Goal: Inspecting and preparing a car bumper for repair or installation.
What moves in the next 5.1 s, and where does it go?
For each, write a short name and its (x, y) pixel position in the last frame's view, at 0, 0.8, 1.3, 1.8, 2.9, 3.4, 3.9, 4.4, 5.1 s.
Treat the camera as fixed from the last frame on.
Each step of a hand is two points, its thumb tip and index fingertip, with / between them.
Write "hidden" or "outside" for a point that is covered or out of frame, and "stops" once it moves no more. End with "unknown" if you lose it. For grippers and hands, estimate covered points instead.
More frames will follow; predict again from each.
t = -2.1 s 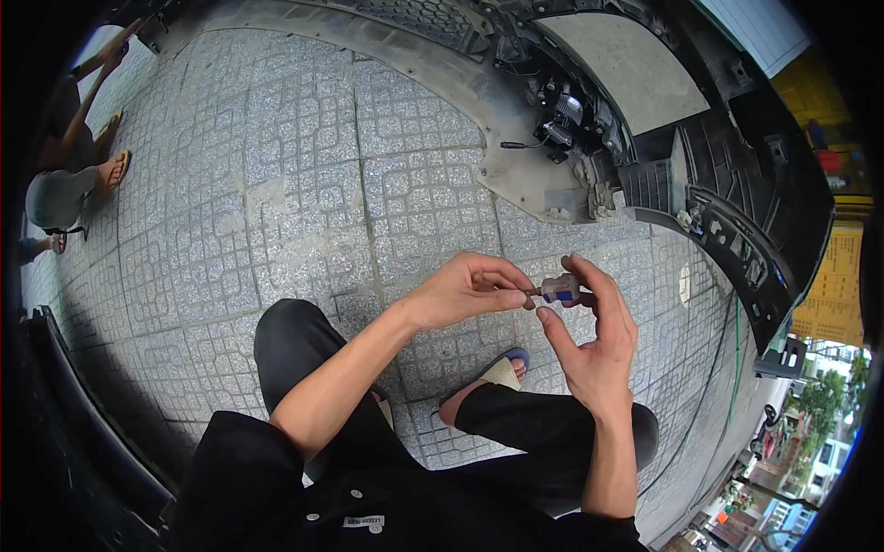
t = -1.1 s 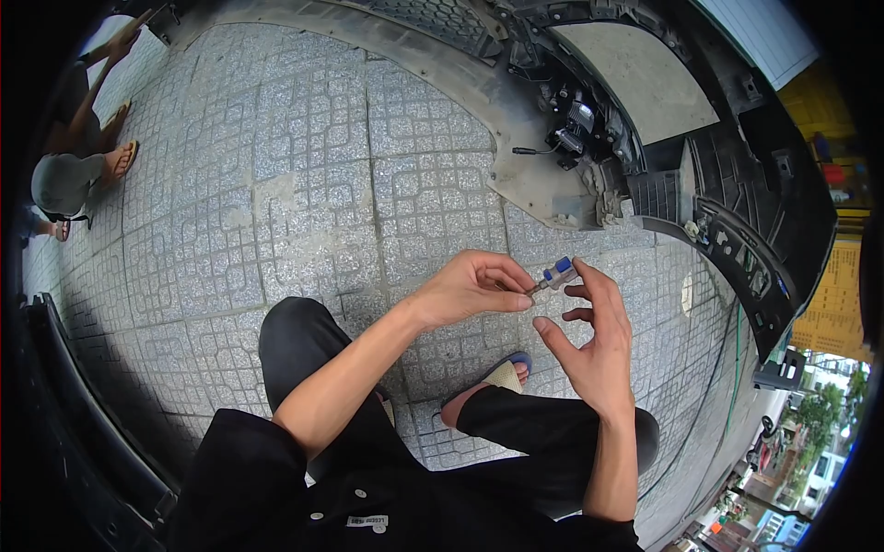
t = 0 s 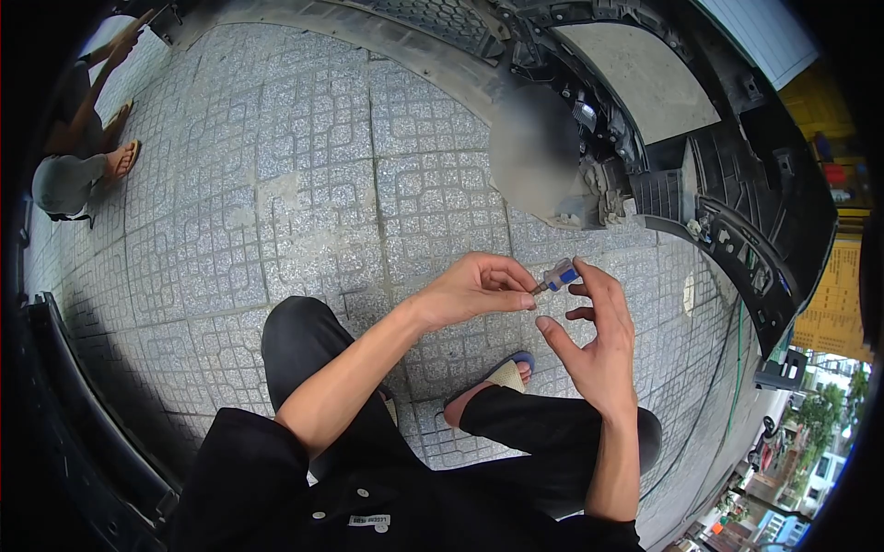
stubby screwdriver with clear and blue handle: (557, 279) (553, 276) (546, 283) (543, 295) (541, 294) (539, 293) (539, 287) stops
left hand: (527, 300)/(534, 294) (528, 306)/(532, 297) (525, 298)/(532, 289) (529, 320)/(531, 317) (534, 312)/(535, 326) (532, 314)/(533, 324) (532, 310)/(535, 322) (530, 312)/(534, 321) (530, 303)/(538, 314)
right hand: (549, 323)/(580, 263) (549, 322)/(576, 262) (551, 307)/(565, 262) (526, 337)/(554, 272) (524, 333)/(557, 264) (524, 337)/(558, 265) (526, 331)/(558, 262) (526, 332)/(558, 258) (526, 328)/(561, 253)

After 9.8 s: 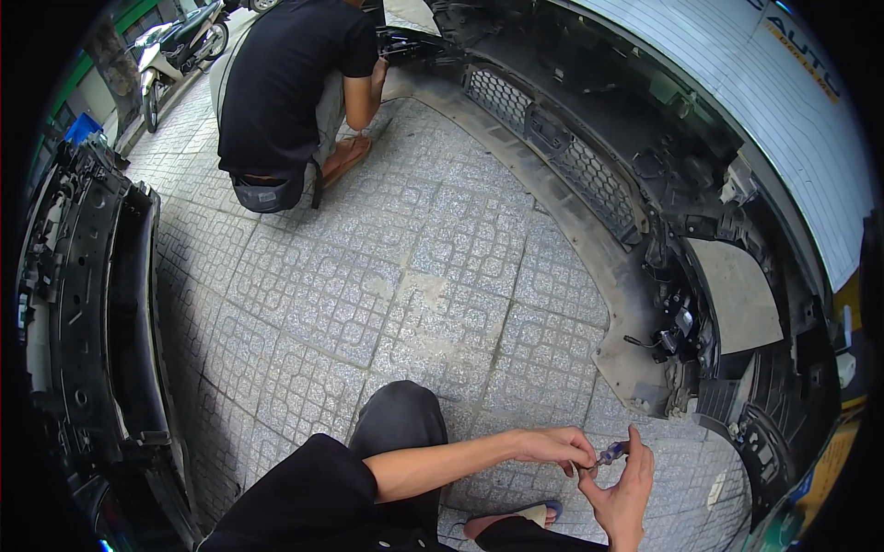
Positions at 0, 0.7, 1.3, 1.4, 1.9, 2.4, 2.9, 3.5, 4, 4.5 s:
stubby screwdriver with clear and blue handle: (610, 454) (610, 454) (610, 455) (610, 455) (609, 455) (609, 456) (607, 455) (608, 455) (607, 455) (611, 434)
left hand: (592, 465)/(590, 475) (595, 469)/(589, 475) (591, 468)/(588, 474) (592, 467)/(588, 475) (590, 468)/(587, 476) (592, 470)/(586, 479) (595, 472)/(584, 475) (595, 474)/(584, 476) (595, 470)/(587, 477) (577, 432)/(560, 431)
right hand: (589, 478)/(635, 431) (585, 480)/(631, 432) (587, 481)/(633, 433) (588, 480)/(634, 433) (585, 480)/(632, 432) (585, 480)/(632, 432) (583, 481)/(630, 432) (584, 482)/(630, 431) (584, 480)/(630, 430) (597, 457)/(628, 400)

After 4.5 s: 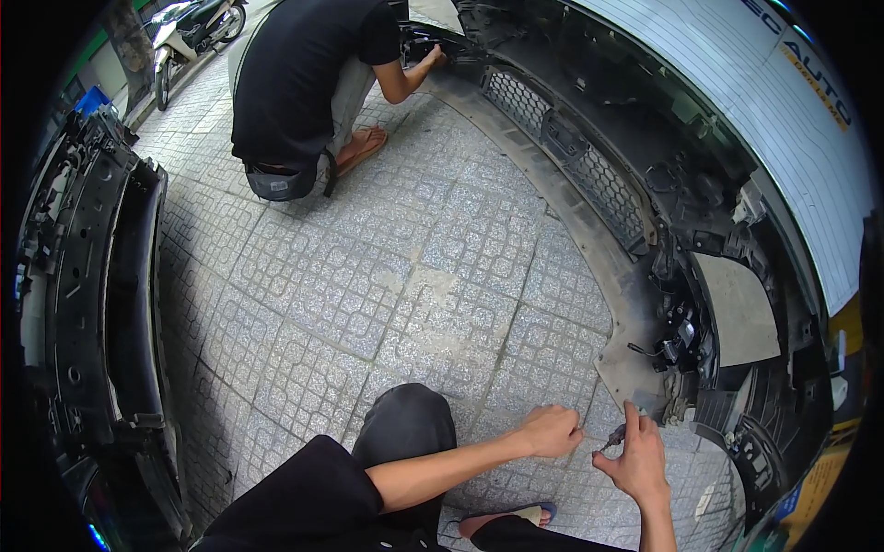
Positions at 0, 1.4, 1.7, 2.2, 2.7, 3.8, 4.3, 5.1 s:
left hand: (582, 434)/(564, 433) (558, 426)/(547, 417) (589, 339)/(579, 326) (585, 320)/(575, 314) (574, 314)/(562, 313) (575, 323)/(561, 323) (571, 317)/(555, 317) (566, 312)/(552, 312)
right hand: (600, 459)/(633, 405) (515, 358)/(533, 336) (551, 369)/(563, 352) (572, 395)/(581, 386) (554, 367)/(562, 378) (560, 383)/(564, 383) (559, 377)/(565, 377) (564, 364)/(570, 367)

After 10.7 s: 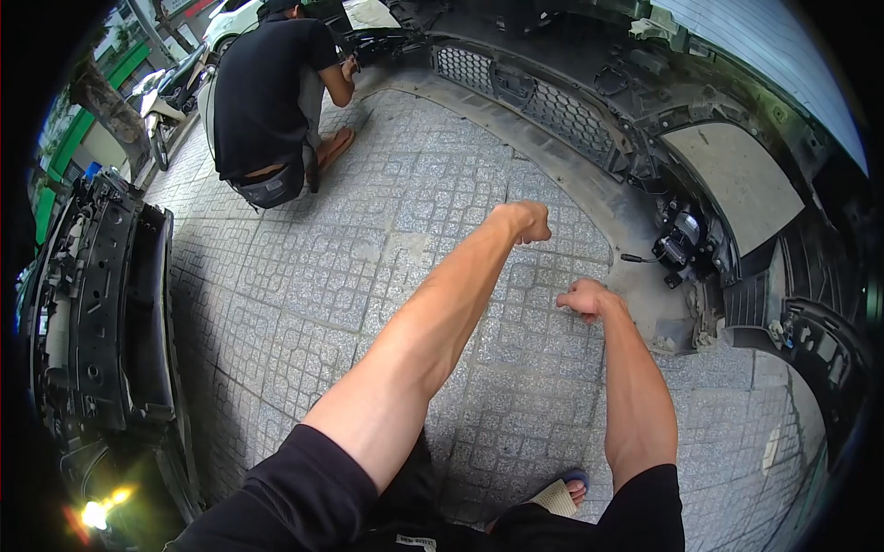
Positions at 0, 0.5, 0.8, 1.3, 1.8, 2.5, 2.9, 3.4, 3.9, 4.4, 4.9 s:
stubby screwdriver with clear and blue handle: hidden hidden hidden (614, 308) (641, 294) (675, 275) (673, 272) (674, 273) (677, 275) stops
left hand: (544, 237)/(533, 237) (560, 251)/(548, 251) (536, 290)/(528, 287) (561, 234)/(552, 233) (542, 245)/(546, 244) (558, 244)/(555, 243) (563, 244)/(559, 244) (564, 245)/(558, 244) (563, 246)/(559, 245) (567, 250)/(566, 248) (567, 254)/(563, 251)
right hand: (558, 304)/(572, 306) (541, 298)/(554, 302) (559, 255)/(578, 263) (604, 287)/(603, 304) (688, 275)/(669, 285) (682, 266)/(675, 265) (682, 266)/(674, 264) (681, 266)/(674, 264) (682, 267)/(679, 266) stops

